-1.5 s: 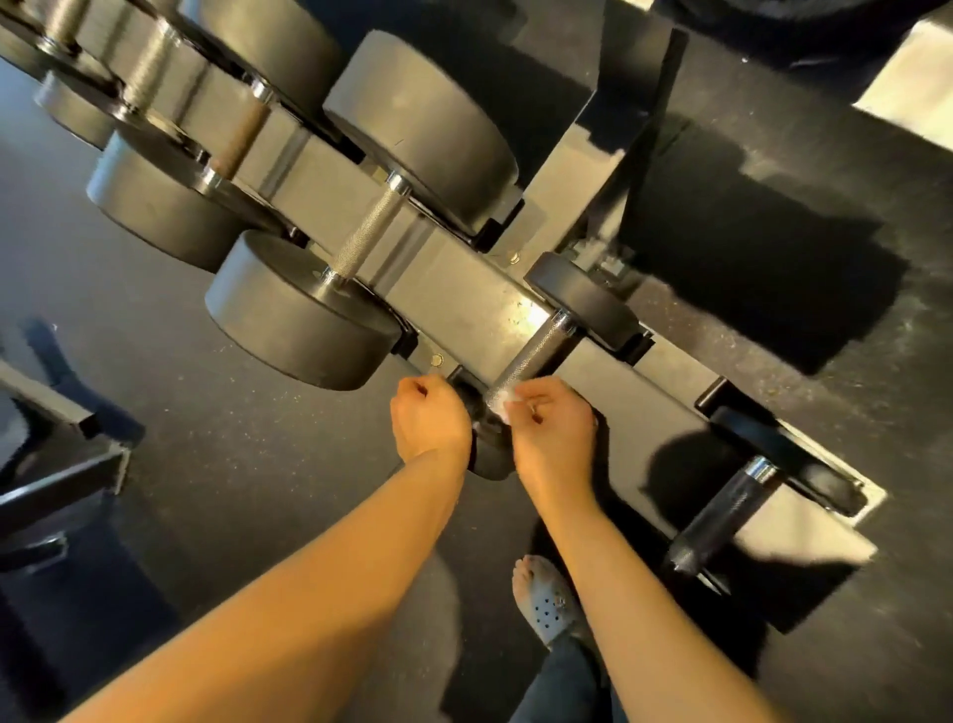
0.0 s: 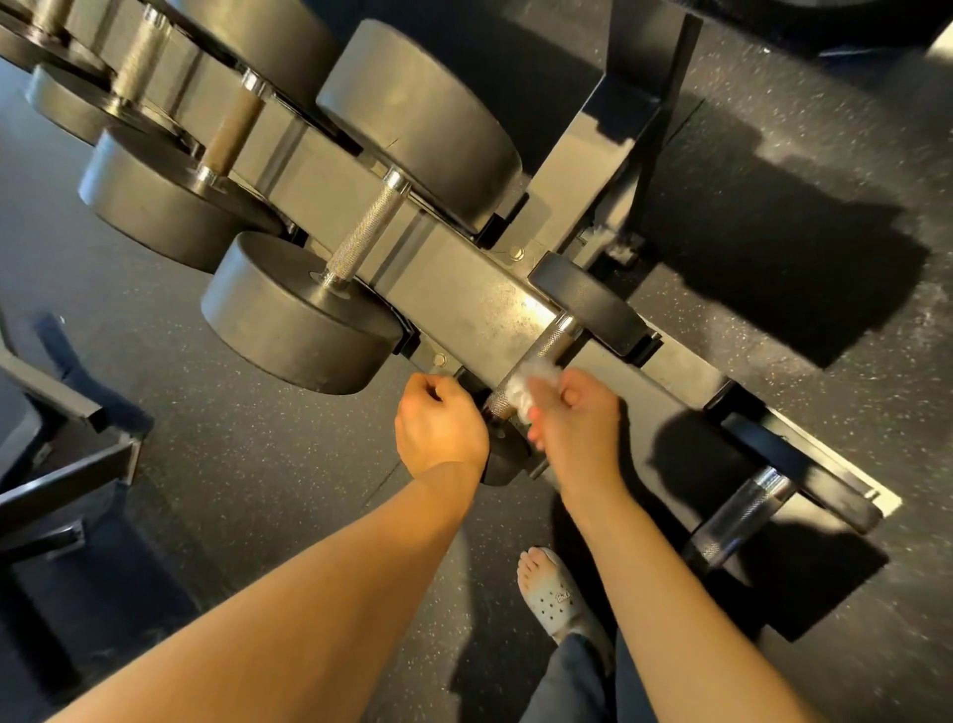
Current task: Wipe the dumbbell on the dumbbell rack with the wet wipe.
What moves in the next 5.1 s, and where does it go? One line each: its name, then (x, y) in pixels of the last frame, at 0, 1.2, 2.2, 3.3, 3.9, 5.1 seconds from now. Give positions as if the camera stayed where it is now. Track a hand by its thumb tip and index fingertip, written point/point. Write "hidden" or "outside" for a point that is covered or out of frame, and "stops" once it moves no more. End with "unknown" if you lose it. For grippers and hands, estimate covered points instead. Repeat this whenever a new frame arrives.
white wet wipe: (527, 388) (532, 369) (543, 314) (507, 404) (493, 399) hidden
left hand: (434, 383)/(453, 398) (541, 351)/(551, 338) (571, 350)/(581, 340) (504, 402)/(494, 395) (476, 389)/(492, 380) (525, 347)/(543, 367)
right hand: (535, 381)/(535, 403) (543, 378)/(514, 378) (543, 261)/(529, 280) (540, 258)/(531, 276) (540, 259)/(525, 271) (539, 254)/(536, 270)

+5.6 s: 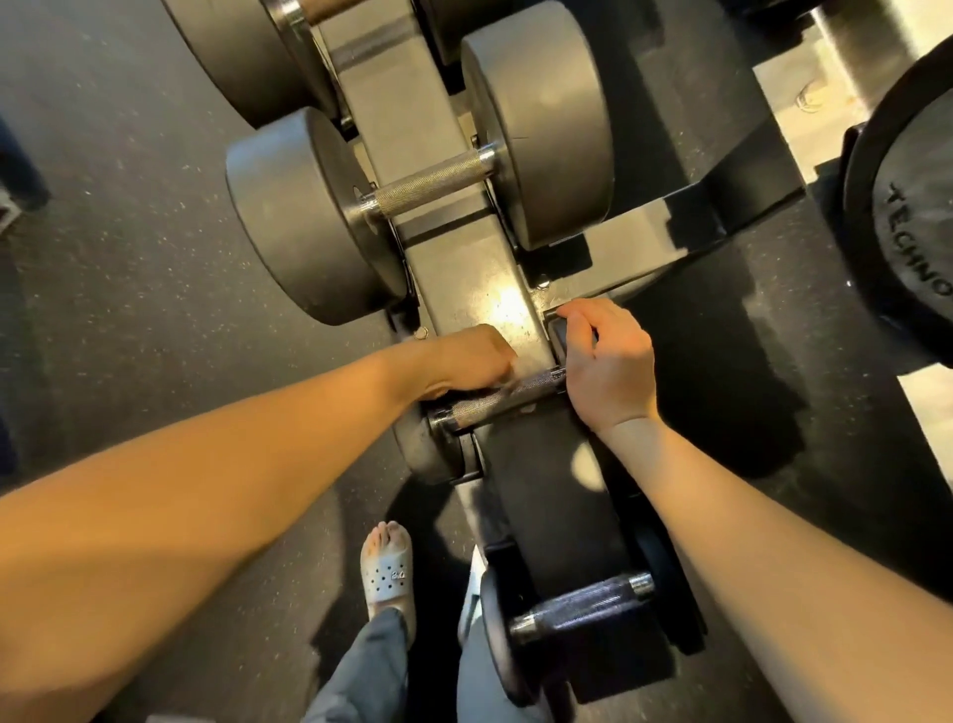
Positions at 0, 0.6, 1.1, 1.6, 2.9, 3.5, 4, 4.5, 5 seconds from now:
white wet wipe: (506, 388) (555, 383) (555, 380) (454, 416) hidden (516, 427) (539, 405) (558, 370) (551, 367)
left hand: (495, 379)/(491, 390) (554, 368)/(558, 367) (556, 381)/(560, 368) (455, 404)/(463, 397) (496, 397)/(494, 392) (509, 433)/(500, 428) (576, 385)/(570, 403) (556, 376)/(562, 374) (554, 357)/(548, 365)

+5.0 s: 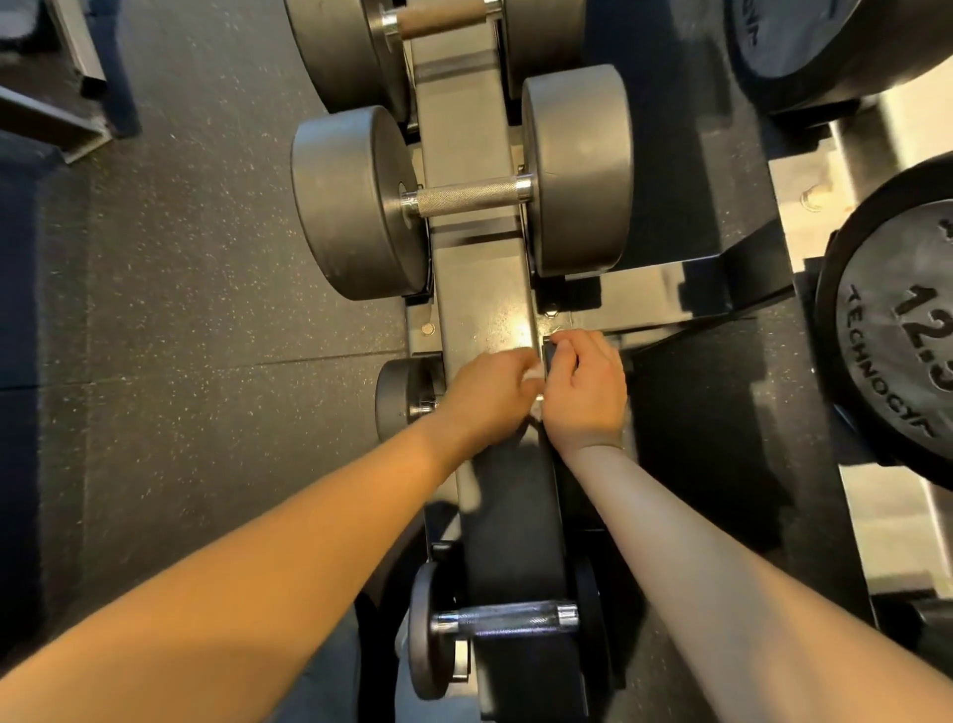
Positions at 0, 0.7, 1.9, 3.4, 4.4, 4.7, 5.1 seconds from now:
white wet wipe: (535, 385) hidden (439, 164) (407, 189) (424, 222) (463, 220) (473, 206)
left hand: (539, 376)/(533, 383) (515, 391)/(518, 393) (355, 88)/(369, 95) (353, 98)/(369, 108) stops
right hand: (568, 343)/(547, 349) (574, 344)/(554, 351) (448, 166)/(448, 156) (414, 187)/(416, 199) (423, 210)/(427, 209) (457, 214)/(464, 211) (458, 193)/(455, 202)

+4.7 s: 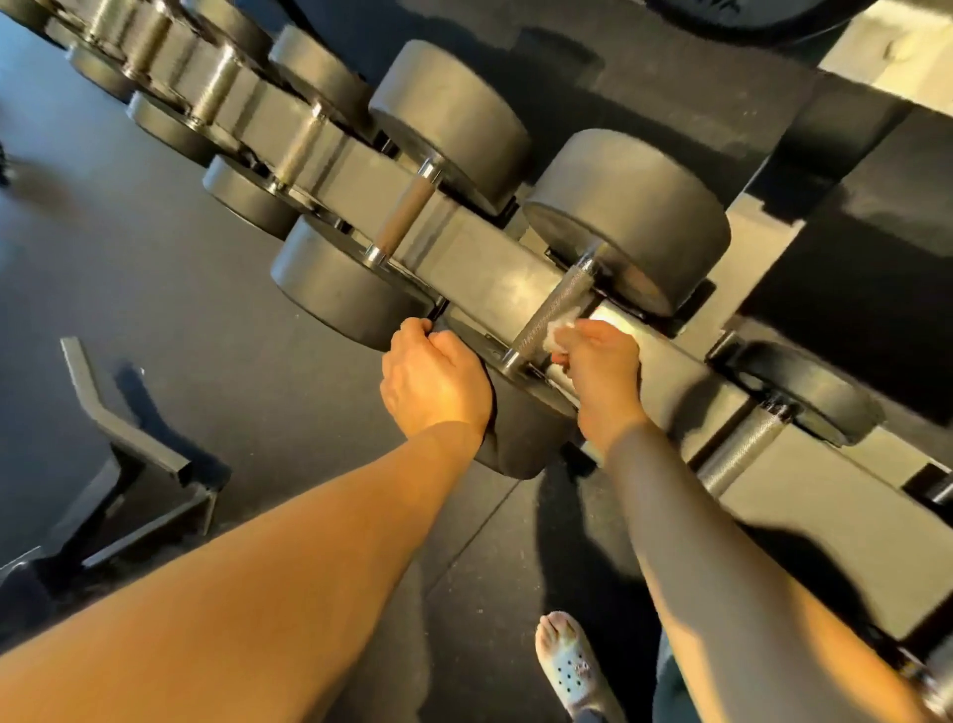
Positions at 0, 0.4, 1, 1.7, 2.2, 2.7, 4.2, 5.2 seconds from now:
white wet wipe: (560, 334) (566, 319) (555, 311) (571, 277) (545, 307) (558, 303) (578, 328) (562, 262)
left hand: (428, 333)/(435, 328) (428, 335)/(434, 325) (429, 332)/(435, 328) (431, 332)/(431, 325) (429, 333)/(432, 325) (443, 330)/(438, 309) (568, 283)/(585, 302) (595, 318)/(568, 270)
right hand: (554, 335)/(553, 326) (546, 321)/(549, 329) (543, 312)/(550, 329) (563, 289)/(563, 274) (540, 325)/(530, 316) (575, 302)/(552, 302) (576, 172)/(561, 152) (572, 173)/(562, 148)

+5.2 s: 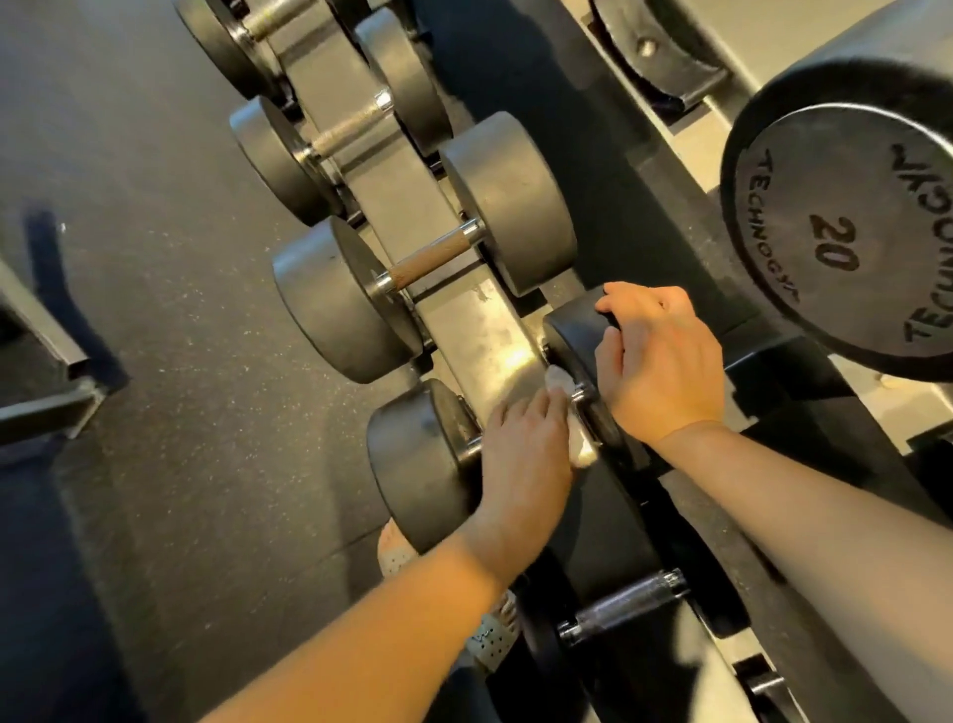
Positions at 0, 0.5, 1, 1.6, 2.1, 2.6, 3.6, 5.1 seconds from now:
white wet wipe: (558, 382) (556, 405) hidden hidden (565, 391) (558, 369) hidden (486, 457)
left hand: (566, 447)/(561, 392) (532, 411)/(533, 409) (518, 412)/(505, 413) (508, 417)/(495, 398) (545, 403)/(541, 410) (546, 385)/(548, 399) (570, 380)/(575, 396) (496, 451)/(487, 418)
right hand: (605, 331)/(605, 299) (608, 333)/(608, 304) (609, 329)/(606, 304) (613, 326)/(610, 307) (617, 326)/(610, 309) (622, 328)/(610, 313) stops

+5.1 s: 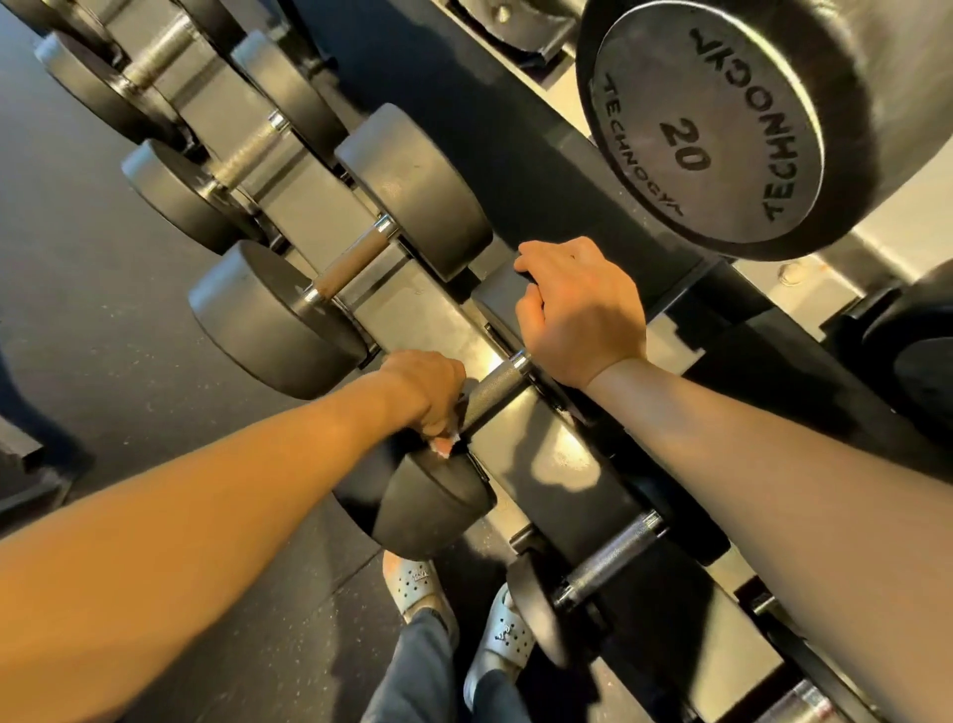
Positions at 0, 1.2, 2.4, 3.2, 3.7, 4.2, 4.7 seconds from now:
white wet wipe: (445, 443) (485, 408) (509, 403) (509, 363) (451, 425) (364, 345) (341, 308)
left hand: (452, 434)/(440, 404) (476, 408)/(481, 415) (397, 398)/(403, 424) (396, 397)/(403, 423) (403, 396)/(409, 422) (268, 293)/(284, 321) (205, 240)/(228, 254)
right hand: (538, 276)/(530, 272) (482, 419)/(467, 410) (491, 422)/(494, 412) (509, 364)/(497, 377) (440, 427)/(446, 449) (376, 352)/(374, 333) (340, 308)/(330, 307)

